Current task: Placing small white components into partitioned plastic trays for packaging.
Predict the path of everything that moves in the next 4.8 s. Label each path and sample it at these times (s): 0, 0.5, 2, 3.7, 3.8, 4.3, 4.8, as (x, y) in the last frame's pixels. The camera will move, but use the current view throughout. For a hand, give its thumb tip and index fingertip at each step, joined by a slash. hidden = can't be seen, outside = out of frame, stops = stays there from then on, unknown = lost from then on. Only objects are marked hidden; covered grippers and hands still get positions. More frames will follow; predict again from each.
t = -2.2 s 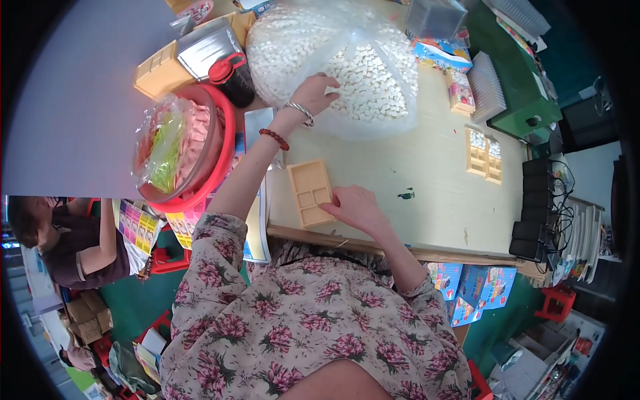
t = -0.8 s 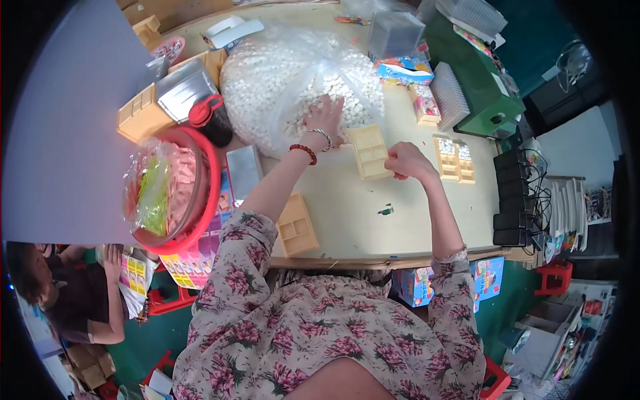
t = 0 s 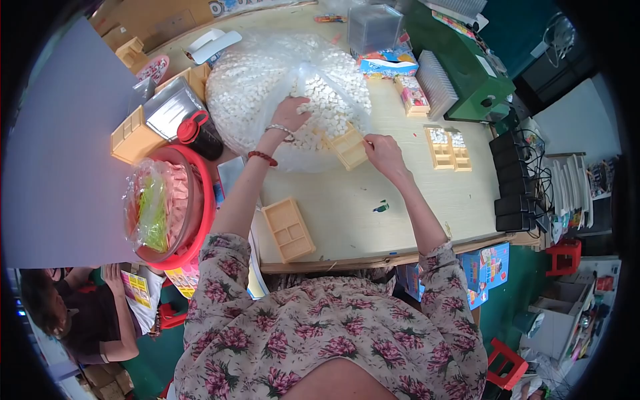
beige partitioned plastic tray: (348, 146) (344, 141) (417, 147) stops
beige partitioned plastic tray: (287, 229) (287, 229) (287, 229) (347, 153) (345, 151) (360, 152) (390, 157)
left hand: (311, 116)/(310, 105) (304, 142)/(304, 132) (307, 136)/(307, 128) (330, 130)/(336, 117) (309, 120)/(313, 106) (298, 140)/(300, 131) (297, 140)/(298, 132)
right hand: (367, 143)/(367, 146) (367, 141)/(367, 140) (316, 235)/(322, 234) (367, 155)/(371, 157) (364, 149)/(367, 151) (383, 159)/(386, 162) (404, 167)/(408, 171)

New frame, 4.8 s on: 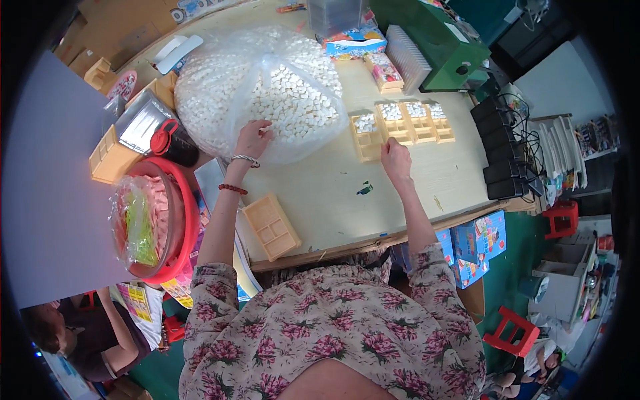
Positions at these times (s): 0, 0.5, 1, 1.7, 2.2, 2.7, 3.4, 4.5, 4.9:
beige partitioned plastic tray: (271, 226) (271, 226) (269, 229) (313, 144) (307, 140) (319, 134) (322, 149) (364, 186) (364, 185)
left hand: (270, 133)/(270, 125) (271, 130)/(271, 123) (272, 127)/(273, 120) (311, 118)/(304, 108) (288, 111)/(289, 97) (275, 133)/(274, 125) (277, 129)/(275, 128) (281, 128)/(282, 126) (323, 143)/(325, 139)
right hand: (384, 144)/(389, 148) (303, 221)/(313, 220) (294, 237)/(300, 236) (333, 147)/(340, 151) (327, 142)/(334, 148) (341, 140)/(346, 143) (345, 156)/(351, 158) (383, 195)/(388, 197) (383, 194)/(387, 195)

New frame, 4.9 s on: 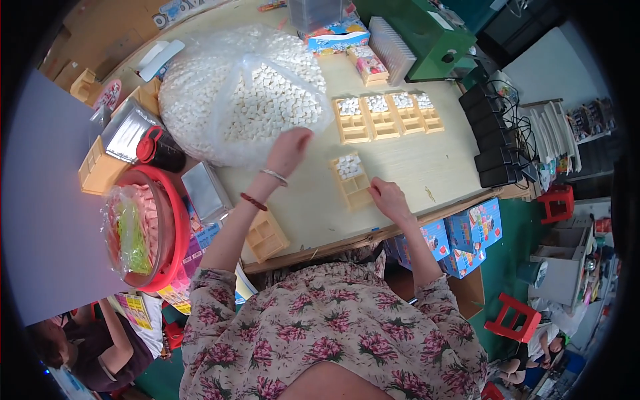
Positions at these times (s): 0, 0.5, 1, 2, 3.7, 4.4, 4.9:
beige partitioned plastic tray: (353, 180) (349, 185) (344, 154) (340, 118) stops
beige partitioned plastic tray: (264, 233) (264, 233) (264, 233) (247, 229) (295, 138) (293, 134) (381, 141)
left hand: (308, 140)/(310, 135) (359, 135)/(349, 112) (348, 123)/(349, 109) (234, 142)/(236, 133) (263, 119)/(263, 107) (265, 131)/(265, 122) (261, 137)/(260, 129)
right hand: (373, 188)/(377, 189) (366, 192)/(369, 192) (359, 156)/(362, 158) (279, 234)/(287, 232) (319, 137)/(327, 139) (322, 134)/(327, 135) (398, 153)/(401, 156)

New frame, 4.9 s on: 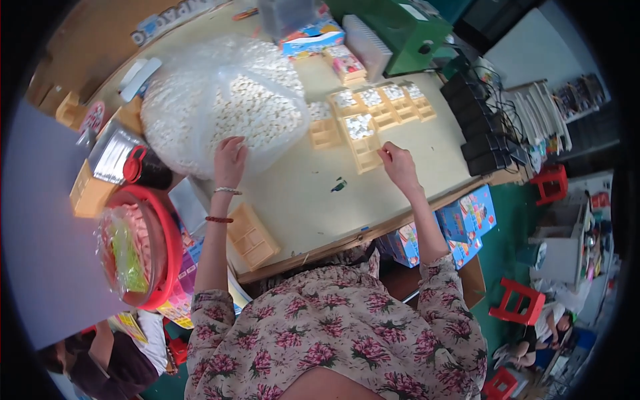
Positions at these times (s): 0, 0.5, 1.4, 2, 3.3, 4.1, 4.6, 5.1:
beige partitioned plastic tray: (363, 141) (437, 148) stops
beige partitioned plastic tray: (251, 236) (251, 236) (244, 233) (246, 230) (279, 133) (410, 158) (417, 145) (417, 145)
left hand: (244, 147)/(243, 138) (242, 146)/(242, 137) (230, 134)/(232, 126) (236, 122)/(237, 115) (238, 131)/(237, 123) (242, 133)/(244, 125) stops
right hand: (383, 151)/(386, 153) (450, 157)/(451, 158) (264, 241)/(271, 238) (277, 229)/(282, 229) (304, 134)/(313, 137) (424, 168)/(427, 171) (431, 146)/(436, 148) (423, 129)/(424, 125)

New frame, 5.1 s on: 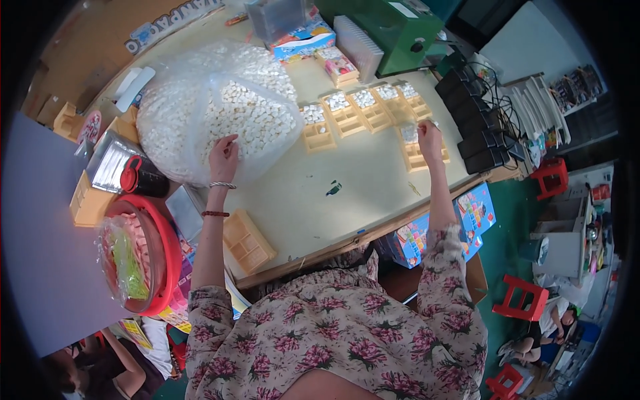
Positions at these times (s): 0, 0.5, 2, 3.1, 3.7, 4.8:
beige partitioned plastic tray: (246, 241) (246, 241) (246, 239) (282, 153) (272, 146) (268, 142)
left hand: (234, 144)/(235, 136) (219, 149)/(217, 137) unknown
right hand: (418, 128)/(419, 123) (277, 112)/(277, 104) (263, 241)/(274, 233) (297, 144)/(307, 144) (278, 130)/(286, 130) (281, 127)/(288, 128)

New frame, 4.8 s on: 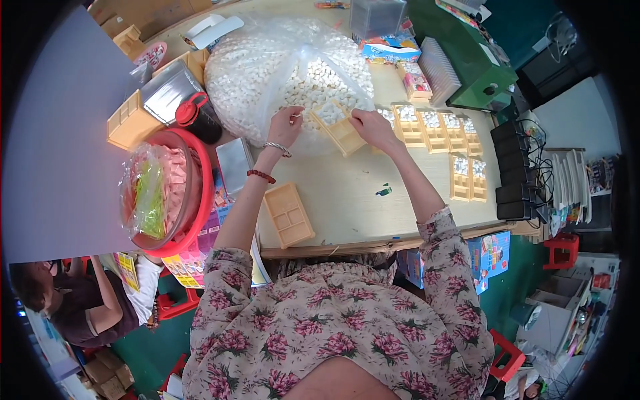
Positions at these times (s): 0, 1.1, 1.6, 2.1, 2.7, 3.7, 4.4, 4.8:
beige partitioned plastic tray: (338, 127) (440, 176) stops
beige partitioned plastic tray: (288, 214) (288, 214) (287, 214) (313, 184) (342, 138) (378, 168) (372, 170) (381, 181)
left hand: (300, 116)/(302, 109) (299, 117)/(300, 109) (300, 117)/(302, 109) (303, 99)/(305, 91) (338, 108)/(337, 105) (315, 112)/(316, 106) (354, 133)/(354, 129) (375, 158)/(377, 152)
right hand: (353, 119)/(358, 121) (414, 173)/(416, 177) (303, 213)/(311, 216) (333, 183)/(337, 183) (353, 131)/(360, 137) (394, 168)/(398, 172) (387, 170)/(390, 174) (395, 181)/(398, 185)

